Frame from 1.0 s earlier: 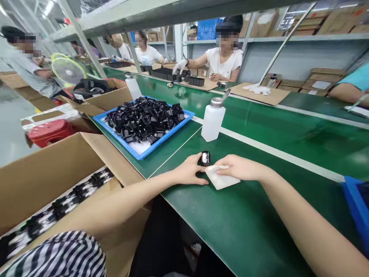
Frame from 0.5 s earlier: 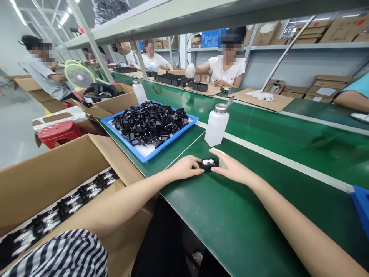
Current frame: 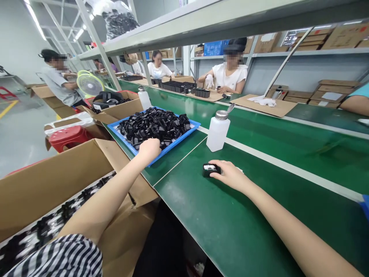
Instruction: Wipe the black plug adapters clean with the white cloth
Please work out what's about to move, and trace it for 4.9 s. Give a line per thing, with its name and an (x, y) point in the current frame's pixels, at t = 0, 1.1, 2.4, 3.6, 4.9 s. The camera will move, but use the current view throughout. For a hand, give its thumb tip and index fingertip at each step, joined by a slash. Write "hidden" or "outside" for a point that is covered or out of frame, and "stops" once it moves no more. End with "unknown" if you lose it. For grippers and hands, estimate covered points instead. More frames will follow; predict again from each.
black adapter body: (210, 169) (209, 172) (212, 170) (211, 168) (224, 145)
black two-pin plug cap: hidden (212, 164) (212, 164) (212, 164) (228, 128)
left hand: (157, 148)/(157, 147) (200, 170)/(200, 160) (208, 171)/(206, 166) (212, 176)/(204, 172) (214, 149)/(224, 126)
right hand: (211, 173)/(208, 164) (214, 166)/(211, 163) (214, 170)/(212, 164) (215, 170)/(213, 168) (218, 149)/(234, 141)

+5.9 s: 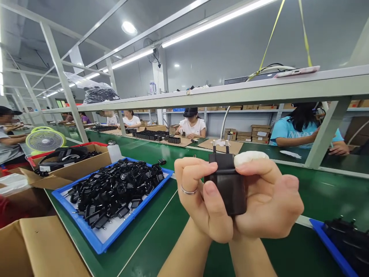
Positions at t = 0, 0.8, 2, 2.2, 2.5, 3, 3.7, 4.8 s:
black adapter body: (227, 192) (219, 184) hidden hidden hidden hidden hidden hidden
black adapter body: (163, 162) (163, 162) (163, 162) (163, 162) (163, 162) (163, 162) (163, 162) (204, 190)
left hand: (211, 183)/(222, 169) (195, 176)/(211, 160) (173, 271)/(170, 269) (177, 272)/(171, 267) (201, 273)/(190, 262) (199, 272)/(188, 269) (199, 271)/(186, 269) (199, 242)/(194, 231)
right hand: (253, 181)/(215, 157) (240, 158)/(228, 145) unknown

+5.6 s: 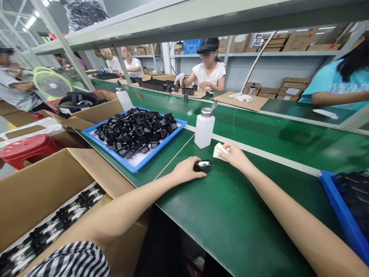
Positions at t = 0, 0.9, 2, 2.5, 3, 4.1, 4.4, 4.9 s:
white cloth: (220, 151) (222, 159) (232, 159) (232, 159) (232, 159) hidden hidden hidden
black two-pin plug cap: hidden hidden (180, 141) (207, 156) (209, 160) (204, 156) (208, 156) (206, 160)
left hand: (205, 174)/(201, 163) (201, 172)/(198, 163) (177, 138)/(176, 137) (202, 160)/(200, 152) (204, 170)/(204, 159) (196, 159)/(196, 153) (201, 169)/(198, 151) (204, 172)/(203, 158)
right hand: (219, 154)/(220, 150) (221, 153)/(219, 145) (223, 143)/(220, 138) (208, 158)/(208, 157) (205, 161)/(209, 154) (201, 163)/(204, 161) (209, 158)/(207, 155) (207, 166)/(205, 158)

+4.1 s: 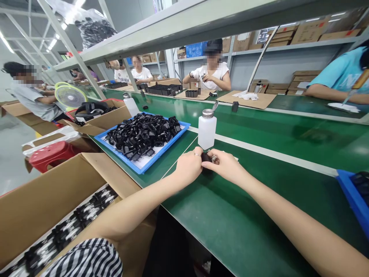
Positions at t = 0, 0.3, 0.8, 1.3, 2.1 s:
left hand: (199, 160)/(199, 154) (204, 170)/(201, 152) (207, 173)/(206, 159) (206, 169)/(205, 161) (203, 171)/(204, 164)
right hand: (203, 164)/(206, 162) (212, 159)/(210, 156) (210, 167)/(208, 159) (211, 168)/(210, 162) (212, 170)/(213, 167)

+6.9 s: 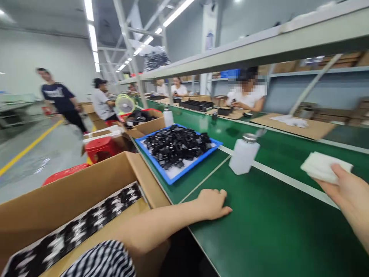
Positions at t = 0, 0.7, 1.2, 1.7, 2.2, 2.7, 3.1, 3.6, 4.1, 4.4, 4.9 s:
white cloth: hidden (365, 184) (319, 164) (299, 171) (272, 181) (241, 206) (253, 184) (225, 190) (239, 192) (256, 186) (234, 196)
black adapter body: hidden (296, 153) (296, 153) (278, 161) (263, 168) (229, 192) (229, 195) (223, 196) (225, 195) (229, 197) (223, 195)
left hand: (233, 210)/(223, 197) (233, 206)/(222, 200) (232, 206)/(222, 199) (233, 205)/(223, 198) (238, 193)/(237, 191) (234, 204)/(234, 185) (232, 203)/(230, 191) (227, 205)/(221, 198) stops

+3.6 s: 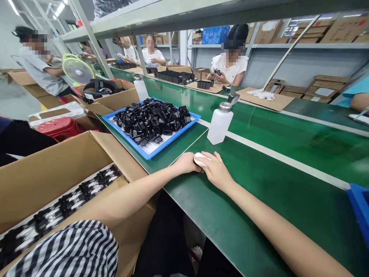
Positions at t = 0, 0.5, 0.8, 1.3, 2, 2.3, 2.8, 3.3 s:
white cloth: (201, 158) (212, 159) (227, 152) (208, 162) (207, 160) (205, 168) (207, 160) (223, 138)
right hand: (203, 164)/(194, 160) (219, 164)/(209, 161) (228, 150)/(221, 149) (215, 166)/(201, 162) (207, 167)/(200, 159) (208, 167)/(200, 168) (206, 166)/(198, 159) (226, 128)/(220, 136)

